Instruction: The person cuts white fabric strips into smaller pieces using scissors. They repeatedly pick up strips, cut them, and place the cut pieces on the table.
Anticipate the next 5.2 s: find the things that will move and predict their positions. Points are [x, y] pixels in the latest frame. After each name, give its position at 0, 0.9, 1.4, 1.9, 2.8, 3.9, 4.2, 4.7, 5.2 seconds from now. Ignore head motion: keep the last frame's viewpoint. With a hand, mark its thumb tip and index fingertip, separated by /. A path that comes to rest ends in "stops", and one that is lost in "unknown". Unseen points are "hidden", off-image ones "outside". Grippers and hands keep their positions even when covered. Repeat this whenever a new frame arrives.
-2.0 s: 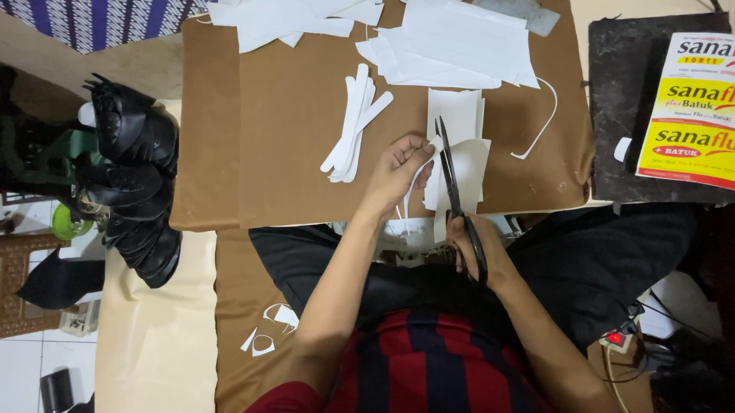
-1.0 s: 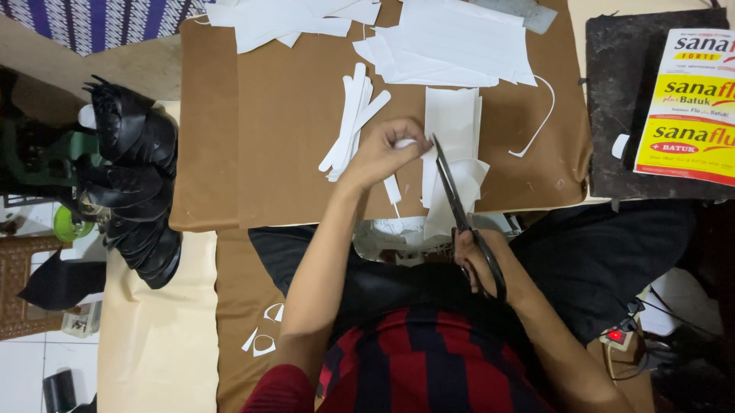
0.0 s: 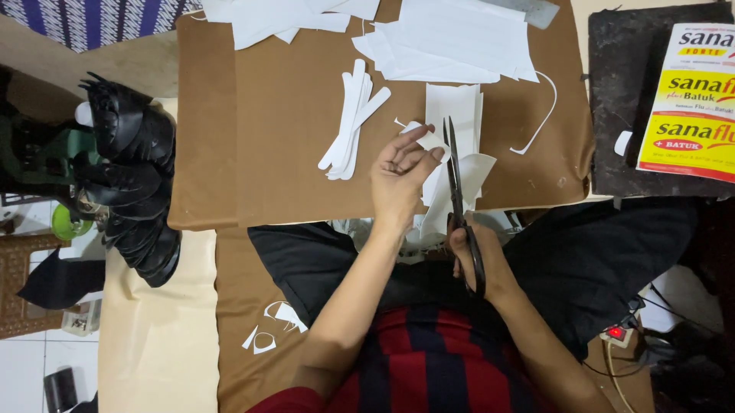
large black scissors: [457, 204] [457, 217] [455, 210] [459, 198] [456, 233] [461, 239] [461, 248] stops
narrow white fabric strip: [423, 135] [425, 128] [431, 138] [433, 129] [403, 111] [428, 162] [427, 153] [426, 156] [434, 174]
white fabric offcut: [469, 184] [462, 193] [460, 203] [447, 218] hidden hidden hidden hidden hidden
left hand: [442, 153]/[422, 133] [437, 161]/[426, 121] [441, 172]/[429, 129] [446, 156]/[432, 111] [420, 174]/[414, 110] [442, 204]/[434, 131] [442, 201]/[433, 131] [442, 201]/[431, 131] [443, 200]/[436, 136]
right hand: [456, 224]/[453, 250] [447, 235]/[459, 268] [450, 235]/[451, 258] [450, 218]/[458, 247] [465, 287]/[436, 259] [461, 301]/[455, 289] [468, 299]/[450, 284] [461, 297]/[453, 289] [471, 302]/[452, 282]

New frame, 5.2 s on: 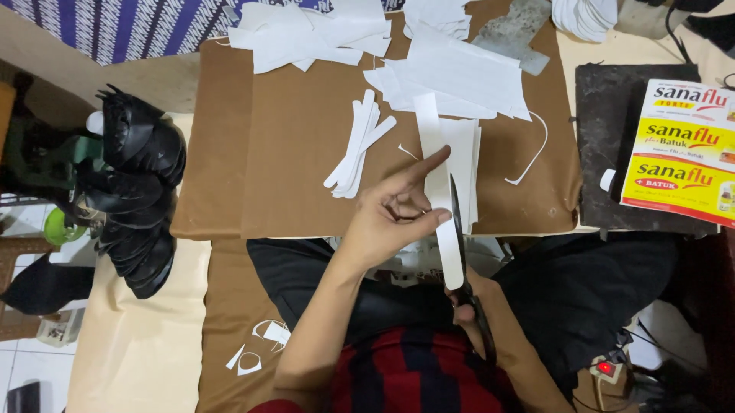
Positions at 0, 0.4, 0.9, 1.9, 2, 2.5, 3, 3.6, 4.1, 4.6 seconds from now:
large black scissors: [464, 264] [463, 260] [464, 256] [465, 245] [465, 246] [468, 236] [464, 242] [463, 237] stops
narrow white fabric strip: [440, 190] [441, 189] [442, 187] [452, 198] [451, 196] [457, 211] [451, 238] [446, 226] [445, 230] [436, 218]
left hand: [447, 214]/[443, 156] [448, 216]/[443, 151] [451, 213]/[445, 150] [453, 198]/[445, 147] [453, 198]/[445, 147] [458, 221]/[454, 169] [458, 221]/[453, 164] [453, 189]/[446, 204] [457, 201]/[451, 209] [447, 193]/[449, 201]
right hand: [470, 314]/[450, 299] [471, 307]/[443, 289] [448, 291]/[453, 299] [445, 273]/[445, 274] [448, 273]/[441, 268] [465, 274]/[443, 250] [450, 270]/[445, 278] [447, 265]/[450, 278] [468, 276]/[444, 270] [467, 273]/[449, 276]

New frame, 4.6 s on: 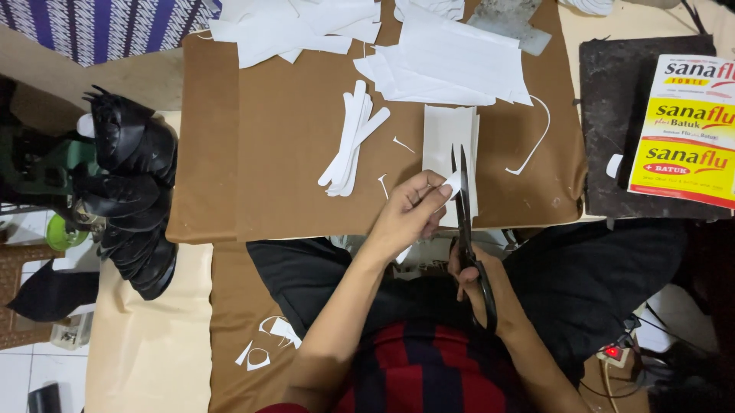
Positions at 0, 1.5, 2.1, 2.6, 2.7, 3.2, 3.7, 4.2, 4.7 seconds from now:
large black scissors: [465, 232] [484, 205] [496, 202] [518, 185] [524, 173] [536, 170] [484, 156] [497, 141] [469, 225]
narrow white fabric strip: [434, 215] [359, 169] [353, 137] hidden hidden hidden hidden hidden hidden
rectangular white fabric sheet: [447, 158] [447, 158] [447, 158] [461, 146] [467, 146] [470, 127] [462, 138] [461, 114] [474, 101]
left hand: [445, 188]/[447, 197] [365, 150]/[375, 136] [433, 153]/[415, 165] [434, 156]/[426, 165] [437, 166]/[430, 166] [431, 172]/[432, 138] [439, 184]/[438, 165] [438, 163]/[442, 141] [441, 163]/[438, 141]
right hand: [468, 272]/[450, 273] [476, 221]/[488, 250] [477, 216]/[489, 233] [491, 205]/[490, 212] [478, 200]/[500, 197] [494, 190]/[508, 194] [463, 192]/[491, 176] [464, 169]/[496, 154] [461, 253]/[462, 266]

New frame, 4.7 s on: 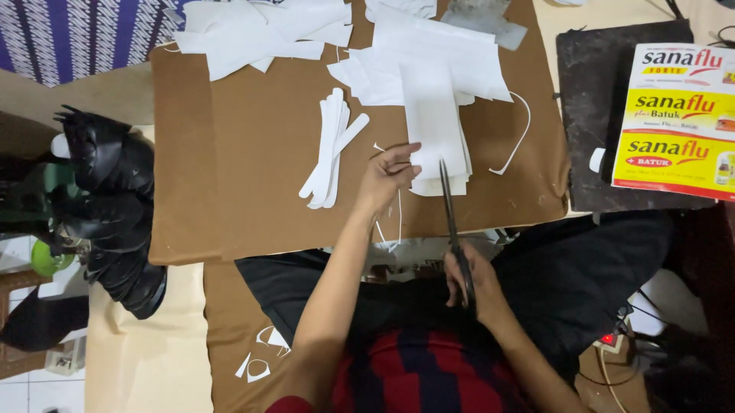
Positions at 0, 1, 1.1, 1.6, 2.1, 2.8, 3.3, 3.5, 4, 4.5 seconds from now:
large black scissors: [452, 229] [439, 220] [439, 221] [440, 221] [441, 228] [439, 220] [440, 218] [440, 219] [439, 230] [439, 229]
rectangular white fabric sheet: [434, 122] [434, 129] [435, 131] [435, 131] [438, 137] [437, 137] [437, 143] [437, 145] [436, 151] [438, 162]
left hand: [420, 169]/[415, 147] [427, 181]/[416, 159] [426, 181]/[417, 159] [426, 182]/[417, 160] [427, 185]/[419, 158] [428, 188]/[418, 157] [429, 186]/[419, 157] [430, 190]/[419, 160] [424, 180]/[416, 152] [427, 196]/[418, 165]
right hand: [446, 258]/[449, 271] [439, 233]/[436, 264] [439, 234]/[437, 264] [436, 229]/[437, 265] [435, 238]/[438, 272] [432, 229]/[438, 267] [434, 227]/[435, 264] [434, 227]/[434, 263] [428, 238]/[433, 275] [431, 235]/[433, 271]

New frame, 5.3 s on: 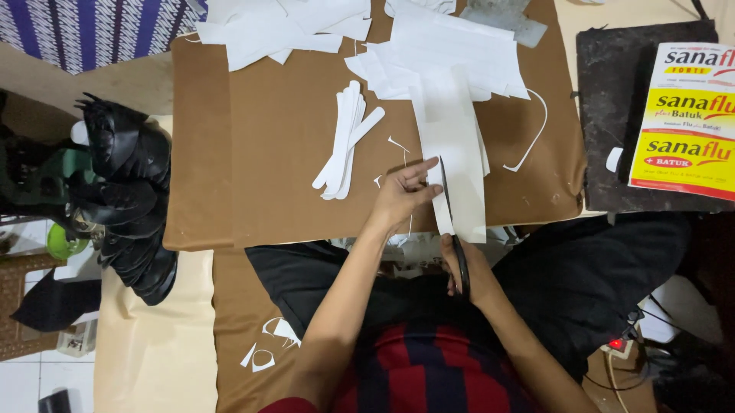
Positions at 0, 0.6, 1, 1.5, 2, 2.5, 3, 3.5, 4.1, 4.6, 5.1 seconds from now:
large black scissors: [451, 224] [451, 227] [449, 217] [447, 218] [447, 203] [448, 205] [453, 195] [454, 194] [456, 202] [460, 204] [452, 209]
rectangular white fabric sheet: [452, 161] [453, 170] [458, 174] [459, 180] [464, 177] [465, 179] [470, 176] [470, 177] [468, 171] stops
narrow white fabric strip: [441, 209] [439, 209] [439, 206] [435, 205] [431, 194] [431, 198] [428, 199] [425, 209] [402, 198] [420, 161] [389, 164]
left hand: [441, 190]/[433, 160] [432, 179]/[424, 150] [435, 187]/[428, 159] [437, 186]/[426, 152] [441, 185]/[429, 148] [438, 183]/[428, 149] [447, 197]/[441, 157] [434, 198]/[433, 163] [413, 189]/[425, 159] [403, 154]/[408, 148] [439, 162]/[428, 153]
right hand: [443, 229]/[443, 266] [440, 232]/[441, 270] [442, 224]/[442, 264] [438, 224]/[444, 266] [442, 211]/[440, 248] [441, 212]/[443, 253] [452, 210]/[446, 238] [459, 213]/[448, 241] [463, 218]/[455, 251] [466, 216]/[453, 248] [453, 225]/[442, 257]

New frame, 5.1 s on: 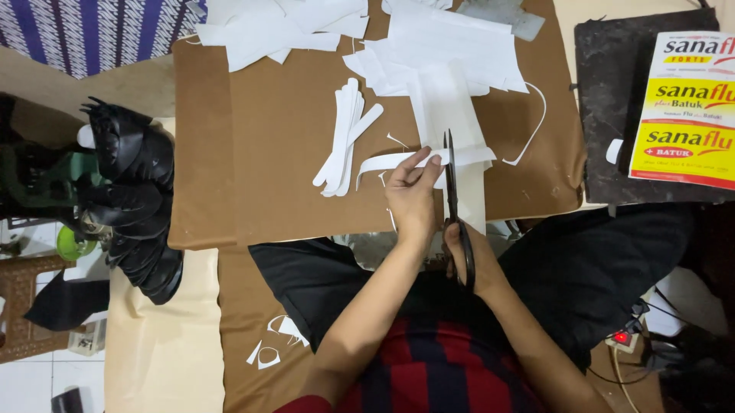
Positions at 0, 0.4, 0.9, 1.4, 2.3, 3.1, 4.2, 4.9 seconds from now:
narrow white fabric strip: [389, 161] [386, 161] [391, 148] [398, 133] [408, 130] [420, 137] [424, 153] [429, 158]
left hand: [438, 158]/[427, 149] [436, 161]/[426, 152] [433, 157]/[421, 157] [430, 159]/[419, 144] [431, 162]/[423, 139] [439, 176]/[424, 139] [430, 163]/[415, 127] [435, 175]/[422, 139]
right hand: [454, 220]/[444, 253] [450, 217]/[442, 249] [453, 216]/[450, 252] [450, 220]/[451, 261] [446, 226]/[456, 265] [448, 232]/[446, 258] [444, 232]/[449, 265] [443, 227]/[449, 259]

